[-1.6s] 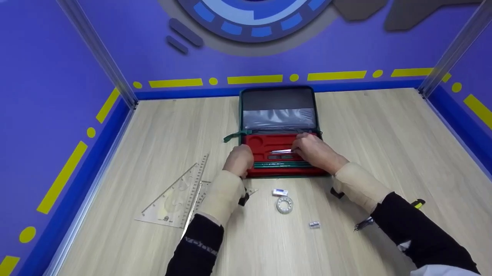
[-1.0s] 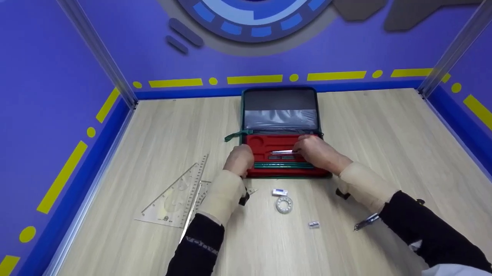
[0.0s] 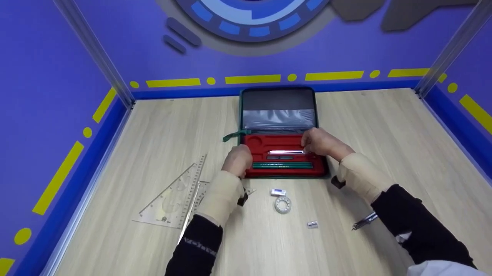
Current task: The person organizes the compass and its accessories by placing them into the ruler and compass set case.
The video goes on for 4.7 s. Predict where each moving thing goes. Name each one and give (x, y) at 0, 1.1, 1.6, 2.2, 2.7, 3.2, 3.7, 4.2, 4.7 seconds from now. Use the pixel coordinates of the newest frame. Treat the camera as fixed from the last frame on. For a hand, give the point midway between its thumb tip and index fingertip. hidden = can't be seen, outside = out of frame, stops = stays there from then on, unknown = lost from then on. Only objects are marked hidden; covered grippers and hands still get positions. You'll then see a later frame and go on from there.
silver drawing compass: (369, 219) (369, 219) (369, 219) (368, 219) (361, 214) (346, 199) (330, 178) (317, 150) (299, 128)
right hand: (307, 153) (324, 163) (353, 203) (378, 218) (373, 215) (354, 203) (338, 185) (324, 159) (303, 138)

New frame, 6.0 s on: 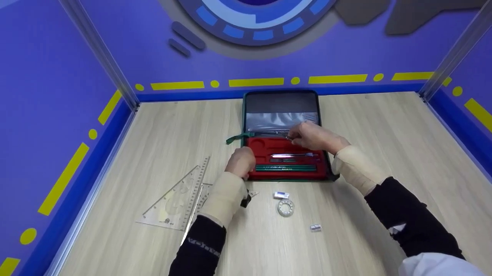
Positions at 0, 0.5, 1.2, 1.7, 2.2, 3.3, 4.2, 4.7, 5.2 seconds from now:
silver drawing compass: (288, 138) (289, 141) (287, 146) (287, 150) (287, 150) (292, 150) stops
yellow utility knife: (418, 213) (418, 213) (418, 213) (418, 213) (418, 213) (418, 213) (418, 213) (410, 222) (402, 216)
right hand: (293, 145) (294, 146) (291, 150) (292, 151) (293, 152) (347, 166) (399, 214) (409, 217) (402, 216)

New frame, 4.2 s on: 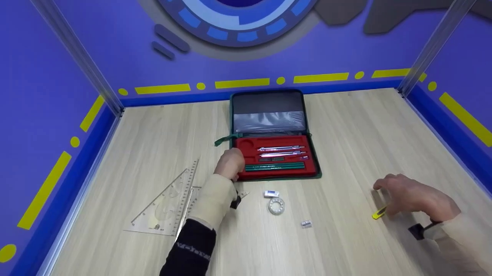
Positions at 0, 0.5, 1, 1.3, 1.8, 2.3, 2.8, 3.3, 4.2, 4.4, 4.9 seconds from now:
yellow utility knife: (382, 212) (390, 210) (382, 204) (379, 201) (363, 192) (347, 175) (329, 148) (307, 130) (280, 127) (277, 130) (280, 135)
right hand: (384, 205) (393, 207) (387, 207) (385, 205) (371, 198) (352, 181) (334, 156) (315, 138) (282, 132) (280, 134) (281, 139)

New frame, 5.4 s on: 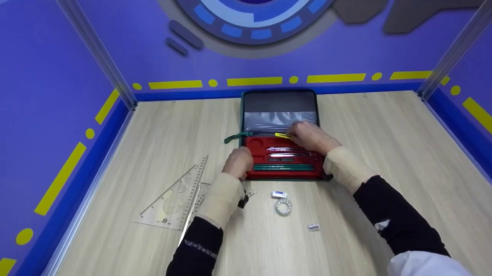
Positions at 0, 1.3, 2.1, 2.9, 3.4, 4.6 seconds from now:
right hand: (290, 141) (293, 143) (294, 165) (309, 211) (316, 232) (310, 234)

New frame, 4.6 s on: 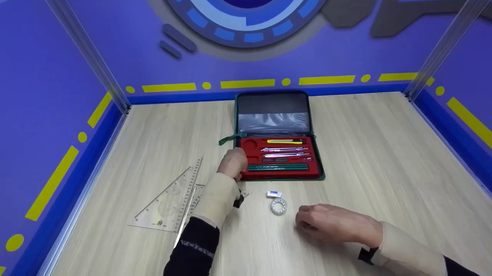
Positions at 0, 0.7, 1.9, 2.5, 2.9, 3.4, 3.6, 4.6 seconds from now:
small silver pencil sharpener: hidden (303, 187) (281, 140) (267, 137) hidden hidden hidden hidden
right hand: (305, 232) (301, 194) (281, 146) (266, 142) (264, 145) stops

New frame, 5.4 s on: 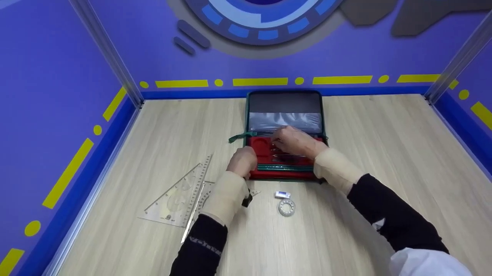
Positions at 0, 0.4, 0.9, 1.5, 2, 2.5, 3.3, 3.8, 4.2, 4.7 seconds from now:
white eraser with blue label: (282, 195) (282, 195) (282, 195) (282, 195) hidden hidden (280, 176) (281, 152) (275, 145) (264, 150)
right hand: (274, 147) (278, 157) (280, 182) (281, 198) (279, 200) (279, 199) (281, 179) (280, 157) (275, 148) (267, 153)

